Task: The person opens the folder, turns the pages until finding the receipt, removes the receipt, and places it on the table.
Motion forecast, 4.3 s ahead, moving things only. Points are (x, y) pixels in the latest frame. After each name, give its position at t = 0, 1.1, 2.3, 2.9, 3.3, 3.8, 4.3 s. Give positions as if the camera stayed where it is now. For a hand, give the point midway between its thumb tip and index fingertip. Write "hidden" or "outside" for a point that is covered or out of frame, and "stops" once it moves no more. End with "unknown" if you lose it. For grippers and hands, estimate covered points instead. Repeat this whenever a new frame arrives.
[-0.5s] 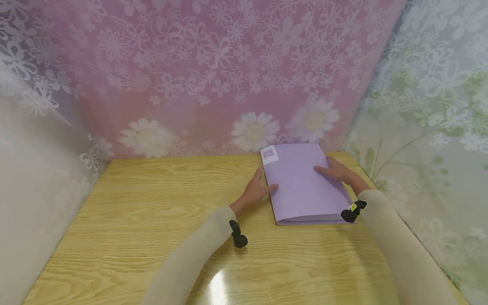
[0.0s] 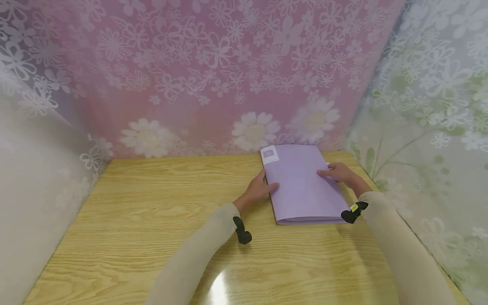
purple folder: (303, 183) (265, 184) (230, 188) stops
left hand: (275, 174) (238, 176) (204, 182) (205, 182) (220, 190) (242, 205) (249, 210)
right hand: (327, 169) (294, 168) (263, 174) (263, 176) (266, 178) (268, 184) (268, 186)

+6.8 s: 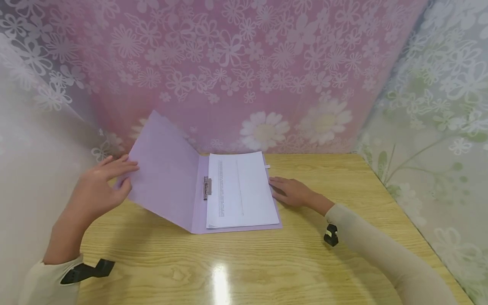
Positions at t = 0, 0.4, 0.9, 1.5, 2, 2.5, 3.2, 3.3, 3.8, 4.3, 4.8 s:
left hand: (140, 173) (134, 191) (144, 207) (146, 208) (153, 199) (180, 184) (232, 201) (232, 204) (231, 205) (230, 207) unknown

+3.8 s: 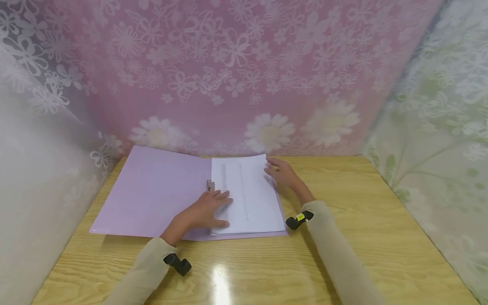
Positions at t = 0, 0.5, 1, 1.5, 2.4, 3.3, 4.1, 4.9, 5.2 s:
white page with printed chart: (245, 193) (245, 193) (245, 193) (245, 193) (245, 189) (244, 188) (233, 185) stops
right hand: (271, 163) (269, 162) (270, 163) (270, 161) (271, 163) (257, 174) (243, 179) stops

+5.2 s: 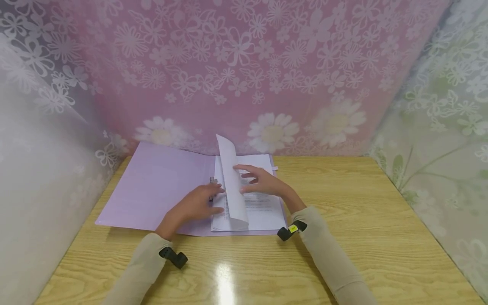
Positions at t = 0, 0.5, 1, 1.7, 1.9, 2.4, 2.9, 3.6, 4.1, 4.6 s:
white page with printed chart: (233, 185) (229, 185) (226, 183) (211, 183) (208, 185) (202, 186) (194, 188) stops
left hand: (229, 200) (221, 171) (232, 186) (229, 194) (228, 196) (225, 197) (220, 198) (213, 196) (211, 198) (209, 199)
right hand: (242, 178) (240, 179) (238, 177) (232, 184) (231, 186) (232, 185) (238, 180) (264, 163) (272, 164) (273, 167)

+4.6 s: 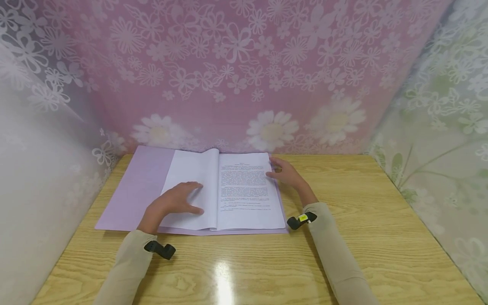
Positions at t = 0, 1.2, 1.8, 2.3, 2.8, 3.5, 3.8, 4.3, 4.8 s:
white page with printed text: (247, 190) (248, 189) (248, 188) (247, 187) (244, 186) (239, 187) (236, 185) (232, 184) (224, 187)
right hand: (273, 165) (273, 161) (275, 160) (274, 166) (267, 170) (252, 170) (246, 173) (240, 178) (235, 181)

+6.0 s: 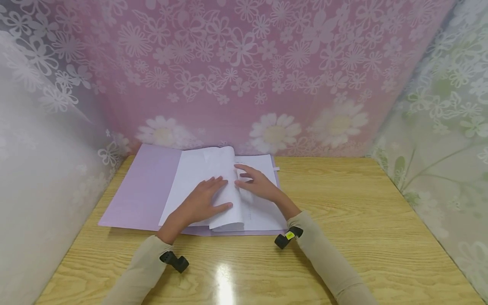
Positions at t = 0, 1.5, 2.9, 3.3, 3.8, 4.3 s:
white page with printed text: (223, 187) (203, 187) hidden hidden (200, 186) (200, 187)
left hand: (234, 193) (223, 194) unknown
right hand: (240, 173) (270, 167) stops

